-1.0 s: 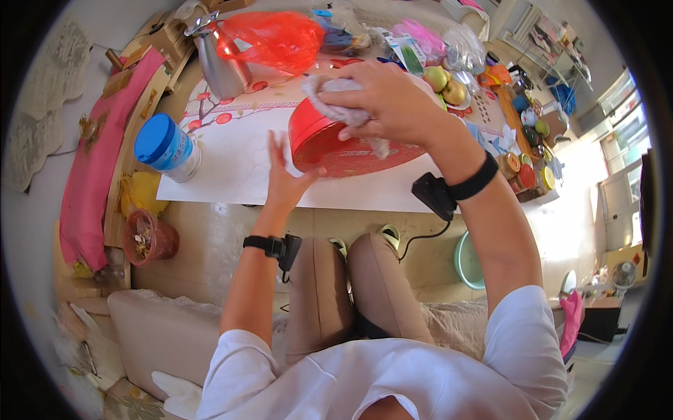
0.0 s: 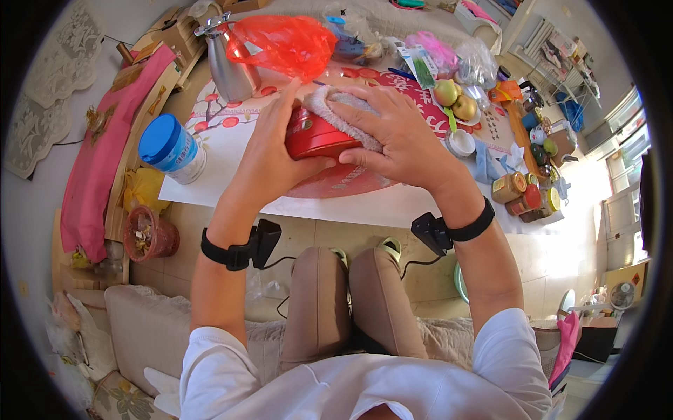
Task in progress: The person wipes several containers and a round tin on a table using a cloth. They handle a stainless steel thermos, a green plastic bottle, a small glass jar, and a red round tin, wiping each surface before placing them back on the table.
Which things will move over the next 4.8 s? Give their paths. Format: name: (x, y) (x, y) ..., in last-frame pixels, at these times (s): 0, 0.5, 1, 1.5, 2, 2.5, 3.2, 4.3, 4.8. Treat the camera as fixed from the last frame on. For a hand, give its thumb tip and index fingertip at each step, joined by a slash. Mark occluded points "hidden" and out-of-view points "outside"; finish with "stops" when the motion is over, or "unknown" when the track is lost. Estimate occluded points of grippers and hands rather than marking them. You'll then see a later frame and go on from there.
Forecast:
red round tin: (345, 147) (343, 138) (320, 140) (359, 146) (361, 142) (300, 153) (307, 167) (304, 160) (304, 160)
pale cleaning cloth: (342, 113) (409, 128) (386, 132) (366, 110) (430, 127) (340, 131) (329, 189) (329, 183) (298, 115)
left hand: (332, 162)/(299, 78) (305, 189)/(281, 145) (284, 164)/(254, 112) (336, 165)/(291, 89) (314, 183)/(293, 139) (279, 189)/(273, 161) (289, 216)/(288, 211) (299, 225)/(272, 197) (302, 219)/(250, 178)
right hand: (345, 154)/(336, 105) (393, 152)/(404, 106) (392, 144)/(385, 107) (367, 146)/(361, 99) (418, 152)/(423, 101) (344, 159)/(343, 127) (335, 203)/(330, 174) (342, 166)/(332, 155) (299, 91)/(301, 82)

